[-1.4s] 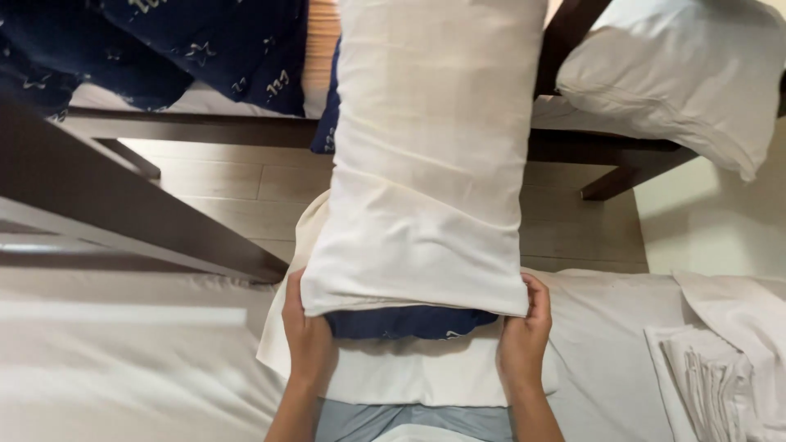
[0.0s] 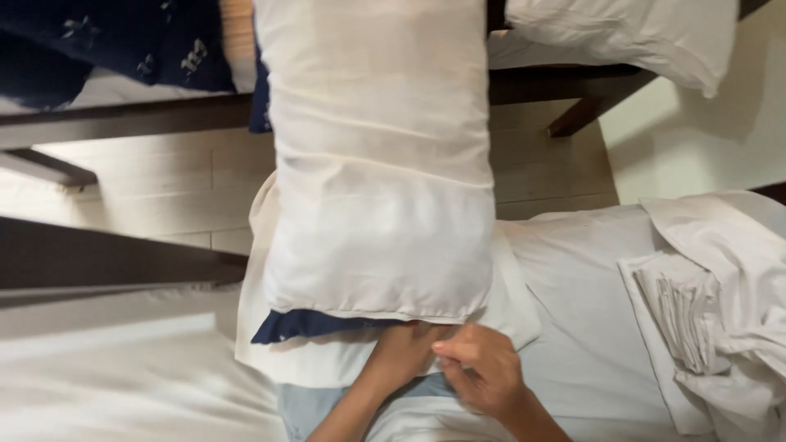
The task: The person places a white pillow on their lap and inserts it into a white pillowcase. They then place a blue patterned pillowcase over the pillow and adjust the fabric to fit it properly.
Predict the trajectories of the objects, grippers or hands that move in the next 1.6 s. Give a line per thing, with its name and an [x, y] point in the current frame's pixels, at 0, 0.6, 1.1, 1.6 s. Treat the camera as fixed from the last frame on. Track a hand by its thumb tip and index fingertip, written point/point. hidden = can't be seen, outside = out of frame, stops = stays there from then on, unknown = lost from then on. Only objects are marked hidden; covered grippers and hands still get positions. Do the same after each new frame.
white pillowcase: [381, 166] [391, 158] [382, 148] [380, 152]
navy patterned pillow: [325, 324] [321, 317] [355, 306] [371, 319]
left hand: [438, 335]/[443, 321] [295, 306]/[286, 268] [271, 312]/[273, 302] [307, 315]/[297, 318]
right hand: [439, 355]/[438, 347] [325, 363]/[314, 340] [359, 312]/[365, 284] [424, 339]/[419, 327]

